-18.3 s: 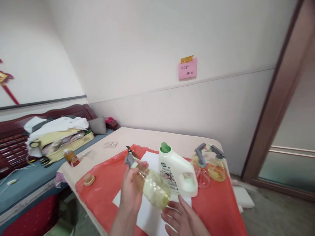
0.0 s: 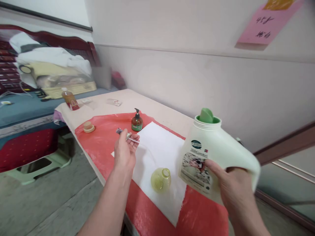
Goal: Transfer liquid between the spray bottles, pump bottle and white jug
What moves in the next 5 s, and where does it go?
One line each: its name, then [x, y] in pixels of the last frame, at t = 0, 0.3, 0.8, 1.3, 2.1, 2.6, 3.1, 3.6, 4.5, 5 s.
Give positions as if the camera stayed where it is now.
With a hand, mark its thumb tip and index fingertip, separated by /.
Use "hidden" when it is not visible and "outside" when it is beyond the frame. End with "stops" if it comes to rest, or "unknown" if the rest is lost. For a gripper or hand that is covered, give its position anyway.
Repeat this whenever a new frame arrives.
clear yellow spray bottle: [161, 180] [161, 180] [161, 180] [162, 173] [169, 178] [164, 169] [167, 170] [214, 183] [219, 179] [219, 179]
grey trigger spray head: [124, 134] [133, 132] [159, 138] [159, 141] [150, 133] [146, 133] [150, 132] [254, 165] [241, 169] [241, 169]
white jug with green spout: [214, 161] [193, 150] [189, 151] stops
left hand: [127, 129]/[129, 134] [137, 129]/[139, 134] [168, 145]/[168, 148] [167, 148]/[166, 149] [156, 136]/[158, 141] [151, 137]/[154, 140] [159, 137]/[159, 141] [188, 161]/[183, 153] [167, 144]/[165, 145] [156, 141]/[155, 145]
right hand: [208, 157]/[213, 154] [188, 151]/[193, 147] [183, 180]/[194, 166] [158, 182]/[165, 164] [182, 167]/[163, 167] [185, 167]/[162, 165] [168, 193]/[167, 163] [210, 192]/[222, 170] [239, 183]/[264, 181] [197, 187]/[197, 177]

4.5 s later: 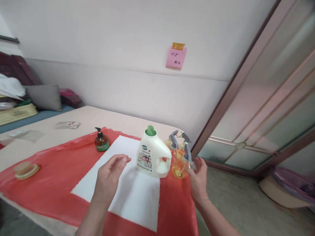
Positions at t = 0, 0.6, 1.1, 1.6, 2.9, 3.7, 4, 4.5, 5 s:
dark green pump bottle: [102, 143] [102, 143] [105, 144] [107, 144] [140, 186] [139, 192] [137, 190] [133, 191] [130, 192]
black pump head with tube: [99, 131] [99, 131] [100, 133] [87, 137] [128, 161] [130, 162] [100, 156] [85, 159] [89, 159]
left hand: [126, 157]/[127, 158] [120, 157]/[121, 161] [106, 132]/[102, 132] [104, 133]/[101, 137] [138, 166]/[134, 164] [136, 169]/[138, 162] [105, 155]/[101, 154] [88, 154]/[85, 156] [87, 154]/[86, 156]
right hand: [187, 165]/[199, 156] [161, 183]/[159, 174] unknown

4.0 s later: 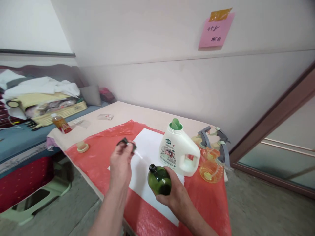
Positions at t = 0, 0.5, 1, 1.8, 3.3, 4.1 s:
white jug with green spout: [178, 149] [178, 149] [177, 147] [238, 217] [231, 194] [226, 190]
dark green pump bottle: [159, 181] [156, 181] [153, 181] stops
black pump head with tube: [127, 144] [114, 145] [109, 144] [99, 148] stops
left hand: [131, 144]/[128, 143] [118, 141]/[116, 142] [117, 141]/[116, 143] [107, 144]/[106, 146] stops
right hand: [160, 196]/[164, 168] [160, 190]/[170, 170] [168, 148]/[174, 146] [220, 222]/[216, 189] [218, 198]/[197, 171] [215, 192]/[193, 167]

